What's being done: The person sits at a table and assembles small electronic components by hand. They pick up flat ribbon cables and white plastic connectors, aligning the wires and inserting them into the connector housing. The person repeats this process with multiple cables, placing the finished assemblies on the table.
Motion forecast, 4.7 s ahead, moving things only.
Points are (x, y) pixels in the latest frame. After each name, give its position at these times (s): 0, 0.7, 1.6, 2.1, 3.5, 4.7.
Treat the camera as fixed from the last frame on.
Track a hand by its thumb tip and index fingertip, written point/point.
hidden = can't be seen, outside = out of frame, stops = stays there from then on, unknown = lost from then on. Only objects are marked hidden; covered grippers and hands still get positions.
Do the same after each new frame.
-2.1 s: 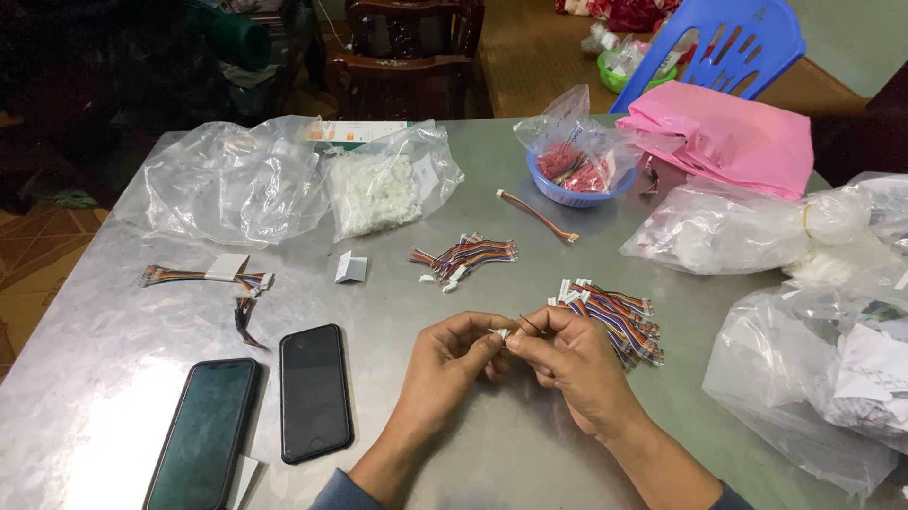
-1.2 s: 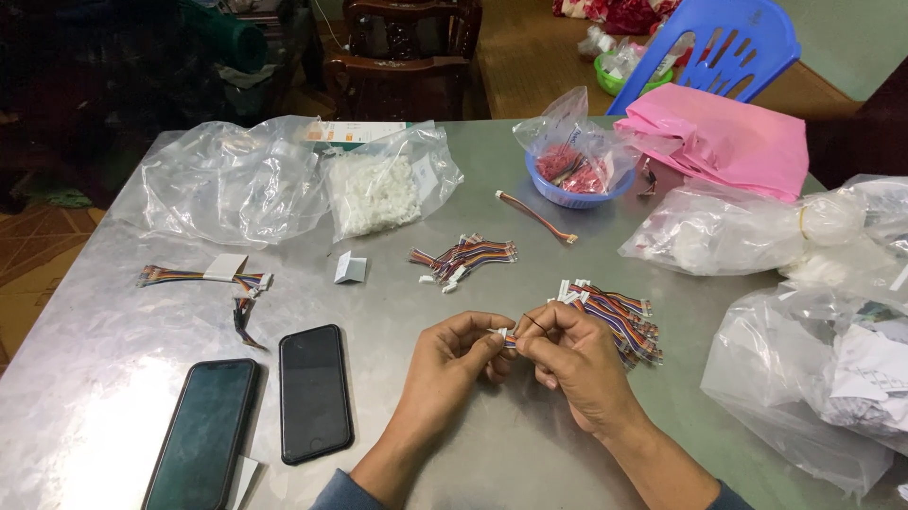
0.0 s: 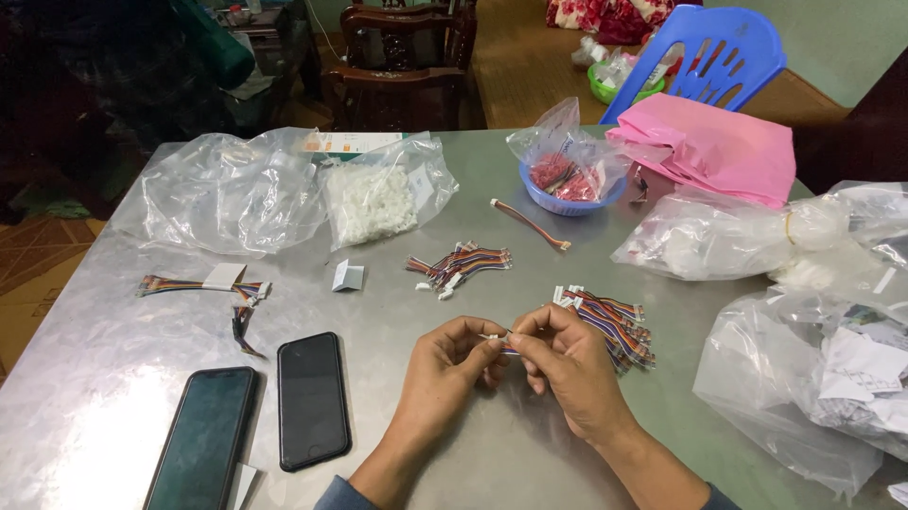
multicolored ribbon cable: (515, 348) (513, 347) (509, 345) (533, 321) hidden hidden
white plastic connector: (495, 339) (496, 339) (492, 339) (514, 316) hidden hidden
multicolored ribbon cable: hidden hidden hidden hidden (466, 311) (516, 299)
small bunch of ribbon cables: (460, 265) (460, 265) (460, 265) (460, 265) (444, 297) (456, 297)
left hand: (502, 339)/(507, 343) (494, 341)/(510, 337) (490, 339)/(505, 340) (441, 327)/(460, 301) (443, 342)/(445, 300) (496, 325)/(450, 288)
right hand: (512, 338)/(523, 344) (514, 349)/(520, 356) (506, 344)/(510, 352) (527, 323)/(534, 332) (487, 327)/(488, 296) (540, 320)/(530, 316)

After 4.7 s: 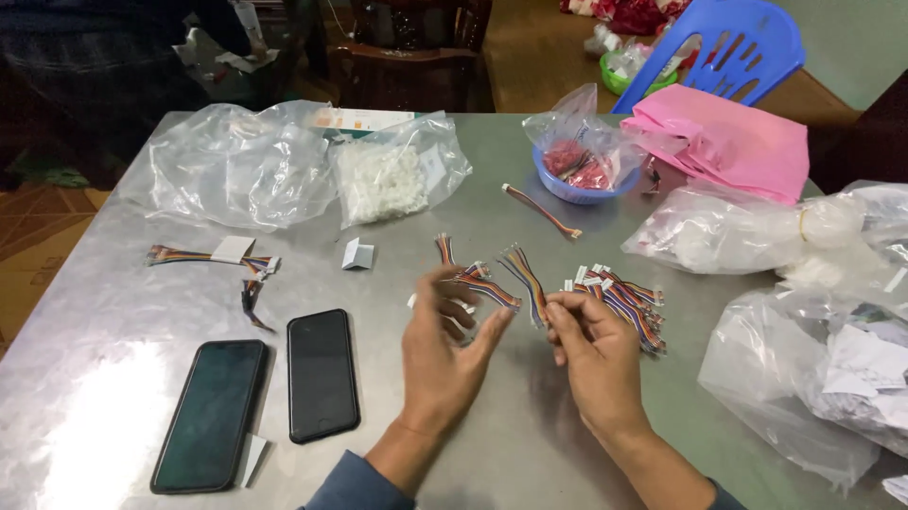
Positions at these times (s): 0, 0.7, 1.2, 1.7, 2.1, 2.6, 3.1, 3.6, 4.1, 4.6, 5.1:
multicolored ribbon cable: (531, 286) (542, 313) (545, 315) (542, 326) (530, 314) (550, 319) (567, 322) (564, 317) (553, 315) (550, 321) (547, 324)
white plastic connector: hidden (479, 314) (479, 314) (479, 314) (479, 314) (479, 314) (488, 316) (497, 317) (506, 319) stops
left hand: (512, 310)/(467, 272) (541, 341)/(539, 367) (536, 344)/(523, 366) (538, 343)/(530, 364) (522, 330)/(523, 339) (533, 336)/(538, 358) (498, 342)/(478, 327) (488, 327)/(483, 335) (514, 323)/(508, 310) (503, 313)/(511, 298) (509, 318)/(520, 298)
right hand: (553, 309)/(543, 304) (526, 336)/(521, 336) (529, 321)/(546, 342) (568, 290)/(549, 308) (530, 319)/(540, 337) (537, 313)/(538, 325) (548, 307)/(550, 316) (531, 320)/(537, 326) (531, 314)/(531, 319) (529, 322)/(524, 323) (525, 328)/(526, 328)

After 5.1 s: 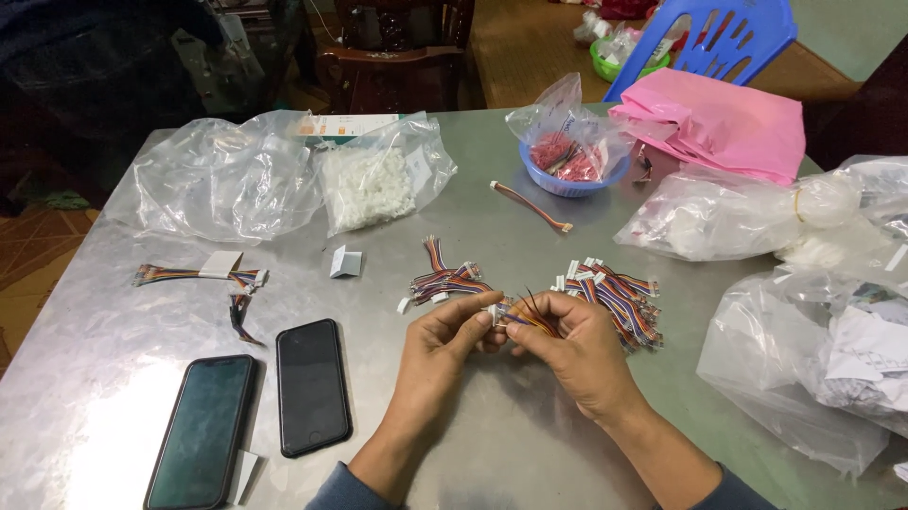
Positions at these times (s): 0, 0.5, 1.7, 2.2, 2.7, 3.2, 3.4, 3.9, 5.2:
left hand: (490, 316)/(502, 295) (486, 316)/(496, 319) (496, 324)/(509, 304) (494, 323)/(507, 304) (494, 326)/(507, 309) (503, 317)/(505, 326) (504, 321)/(509, 328) (495, 325)/(507, 306) (503, 321)/(506, 323)
right hand: (507, 325)/(509, 326) (504, 328)/(509, 335) (514, 328)/(519, 322) stops

